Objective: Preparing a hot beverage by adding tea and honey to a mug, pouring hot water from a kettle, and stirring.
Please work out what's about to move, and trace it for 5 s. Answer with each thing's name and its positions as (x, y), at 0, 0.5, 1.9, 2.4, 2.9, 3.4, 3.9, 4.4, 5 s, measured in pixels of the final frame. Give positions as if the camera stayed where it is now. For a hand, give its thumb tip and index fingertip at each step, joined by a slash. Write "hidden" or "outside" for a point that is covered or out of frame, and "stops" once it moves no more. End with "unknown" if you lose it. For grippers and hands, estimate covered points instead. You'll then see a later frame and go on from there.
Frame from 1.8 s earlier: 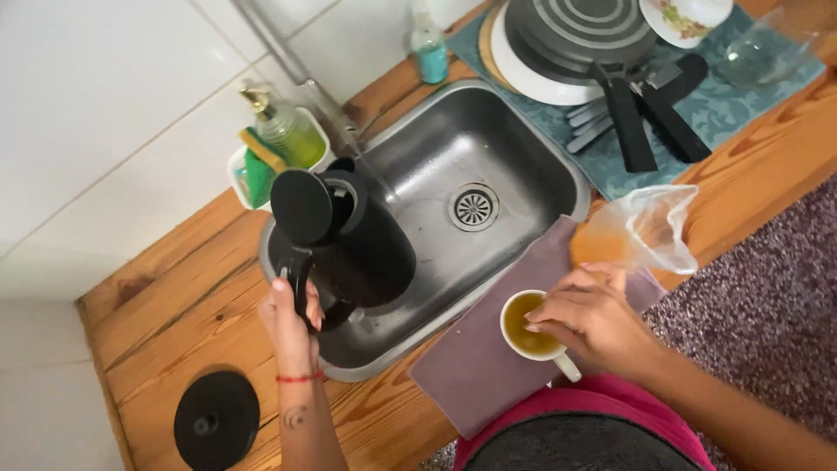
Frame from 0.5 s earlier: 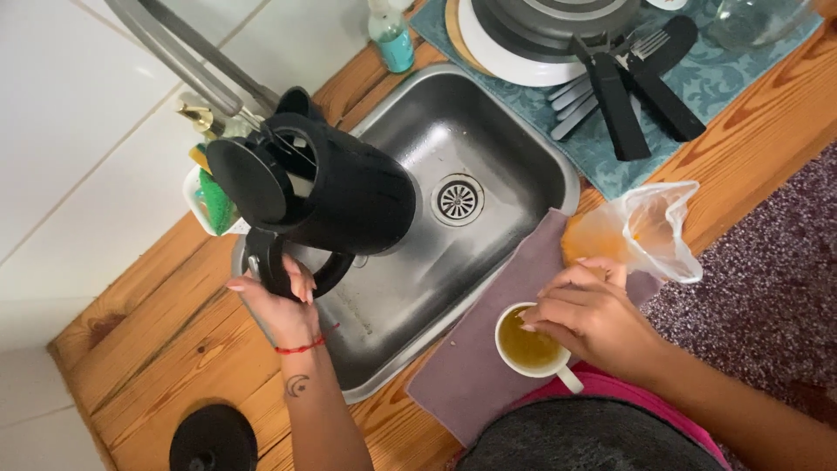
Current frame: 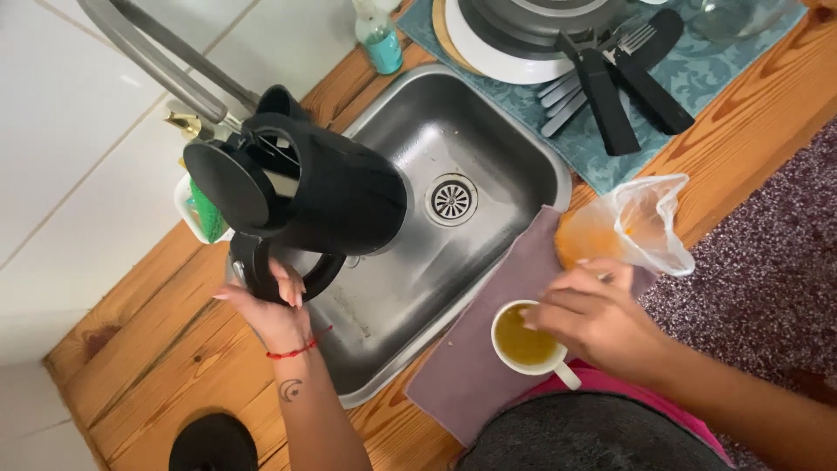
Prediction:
gray-handled teaspoon: (530, 317) (512, 332) (526, 317) (519, 343) (537, 325) (533, 333) (528, 342) (528, 319) (538, 330)
left hand: (217, 296)/(288, 280) (216, 289)/(284, 280) (209, 301)/(286, 279) (212, 304)/(288, 280) (214, 297)/(295, 281) (211, 305)/(289, 283) (208, 307)/(287, 283) stops
right hand: (536, 326)/(528, 326) (507, 339)/(512, 345) (519, 327)/(524, 326) (510, 355)/(526, 354) (535, 335)/(547, 333) (494, 341)/(510, 341) (523, 354)/(533, 354) (524, 328)/(528, 328) (537, 337)/(543, 335)

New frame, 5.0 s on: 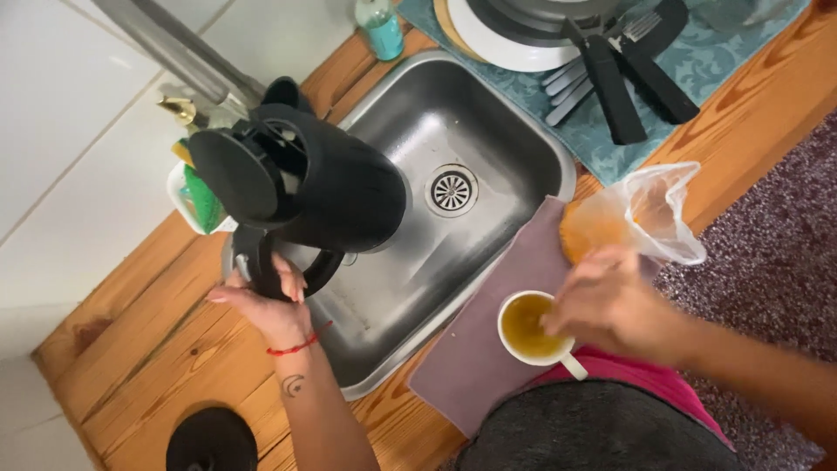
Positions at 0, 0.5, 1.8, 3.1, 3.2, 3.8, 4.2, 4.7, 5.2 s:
black electric kettle: (316, 183) (319, 180) (321, 185) outside outside outside outside stops
gray-handled teaspoon: (549, 321) (529, 315) hidden (535, 318) (534, 318) (548, 325) (544, 334) (550, 321) (540, 304)
left hand: (207, 301)/(291, 276) (210, 296)/(293, 271) (211, 297)/(292, 274) outside outside outside unknown
right hand: (549, 328)/(554, 326) (528, 323)/(530, 325) (524, 357)/(527, 354) (545, 337)/(532, 321) (541, 340)/(532, 321) (542, 328)/(538, 325) (534, 339)/(534, 337) (551, 336)/(544, 330) (543, 312)/(542, 317)

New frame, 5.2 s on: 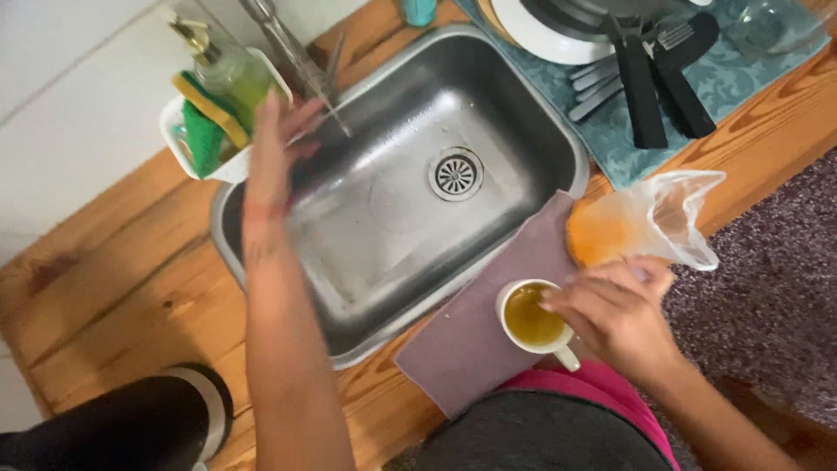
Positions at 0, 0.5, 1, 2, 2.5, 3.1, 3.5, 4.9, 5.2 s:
gray-handled teaspoon: (549, 301) (555, 300) (559, 327) (570, 329) (514, 303) stops
clear plastic bag of orange powder: (641, 224) (641, 224) (641, 224) (641, 224) (641, 224) (710, 227) (685, 221) (663, 226) (636, 236)
left hand: (275, 106)/(300, 118) (285, 432)/(269, 440) (285, 441)/(244, 453) (447, 376)/(430, 350) (725, 292)/(721, 264) (688, 244)/(674, 246) (674, 206)/(676, 212) (711, 221)/(697, 207) (683, 228)/(659, 201)
right hand: (551, 309)/(550, 314) (563, 320)/(549, 310) (550, 340)/(548, 338) (562, 332)/(578, 323) (756, 213)/(738, 206) outside (749, 166)/(741, 172) (716, 218)/(704, 198) (751, 209)/(737, 207)

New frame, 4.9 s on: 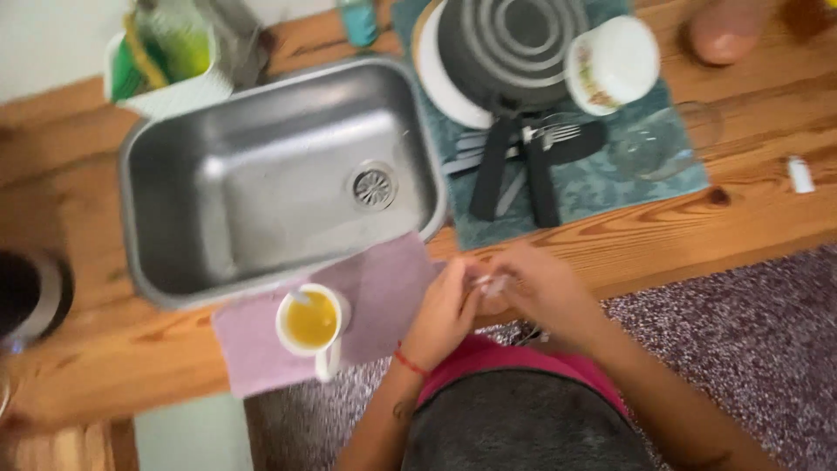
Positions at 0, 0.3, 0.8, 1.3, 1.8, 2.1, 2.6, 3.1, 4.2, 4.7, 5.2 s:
clear plastic bag of orange powder: (489, 288) (462, 287) (464, 280) (687, 198) (765, 23) (763, 7) (763, 7) hidden hidden hidden hidden
glass honey jar: hidden outside outside outside outside outside (801, 166) (427, 348) (418, 296) (412, 306) (412, 305)
yellow jar lid: hidden outside outside outside outside outside (832, 146) (450, 320) (435, 284) (433, 291) (429, 297)
left hand: (486, 288)/(481, 272) (469, 287)/(470, 259) (448, 256)/(442, 256) (762, 141)/(756, 148) outside outside (725, 276)/(679, 242) (465, 376)/(371, 336) (439, 306)/(402, 277) stops
right hand: (498, 288)/(488, 266) (494, 284)/(486, 278) (571, 318)/(563, 313) outside (832, 11)/outside (810, 20)/outside (820, 173)/(831, 121) (474, 358)/(438, 284) (433, 308)/(435, 260) (443, 321)/(433, 269) (433, 309)/(452, 277)

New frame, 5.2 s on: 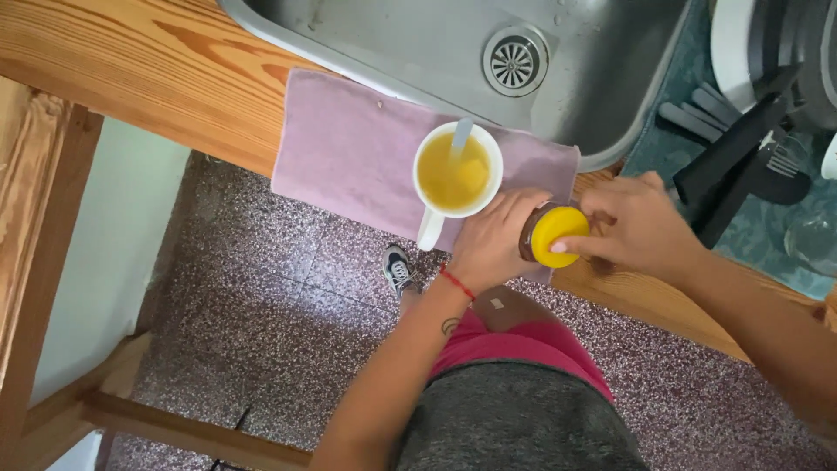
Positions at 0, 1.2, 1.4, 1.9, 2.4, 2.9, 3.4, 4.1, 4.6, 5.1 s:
gray-handled teaspoon: (460, 137) (460, 137) (460, 137) (460, 137) (479, 144) (532, 159) (542, 187) (424, 219) (440, 198) (483, 188)
glass honey jar: (541, 234) (551, 231) (556, 229) (612, 270) (461, 271) (310, 140) (362, 125) (373, 98) (386, 81) (394, 65)
yellow jar lid: (560, 237) (641, 228) (626, 247) (639, 243) stops
left hand: (554, 259)/(551, 199) (552, 265)/(510, 171) (548, 259)/(521, 181) (583, 293)/(558, 238) (450, 297)/(367, 234) (359, 207)/(300, 127) (383, 194)/(348, 111) (402, 204)/(352, 105) (399, 161)/(351, 96) (411, 141)/(354, 78)
right hand: (556, 252)/(598, 233) (624, 257)/(694, 270) (654, 257)/(654, 273) (702, 279)/(727, 293) (464, 144)/(462, 108) (598, 152)/(587, 160) (608, 184)/(597, 206) (469, 242)/(466, 222) (508, 202)/(495, 198) (561, 190)/(545, 188)

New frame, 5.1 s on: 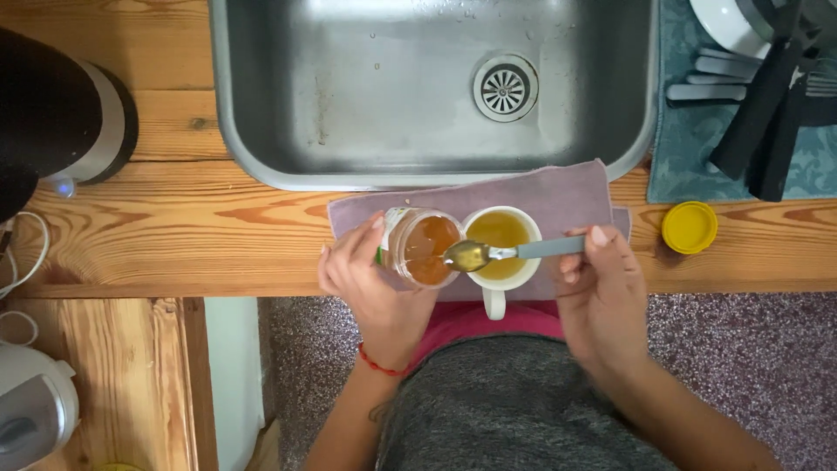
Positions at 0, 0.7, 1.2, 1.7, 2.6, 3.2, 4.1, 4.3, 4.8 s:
gray-handled teaspoon: (521, 251) (546, 251) (505, 246) (481, 221) (481, 221) (481, 221) (481, 221) (481, 221) hidden
glass honey jar: (420, 247) (368, 243) (357, 274) (511, 394) (608, 245) (598, 241) (595, 246) (594, 247) outside
yellow jar lid: (689, 228) (689, 228) (689, 228) (689, 228) (691, 245) (628, 249) (642, 254) (646, 255) outside
left hand: (445, 244)/(382, 225) (404, 245)/(326, 218) (406, 276)/(318, 246) (544, 400)/(480, 329) (621, 273)/(585, 211) (619, 272)/(579, 214) (637, 249)/(602, 224) (626, 243)/(627, 204) outside
right hand: (594, 236)/(579, 241) (611, 247)/(607, 252) (503, 257)/(503, 239) (666, 260)/(744, 214) (684, 291)/(709, 213) (598, 273)/(591, 198) (578, 206)/(570, 165) (646, 189)/(641, 140) outside

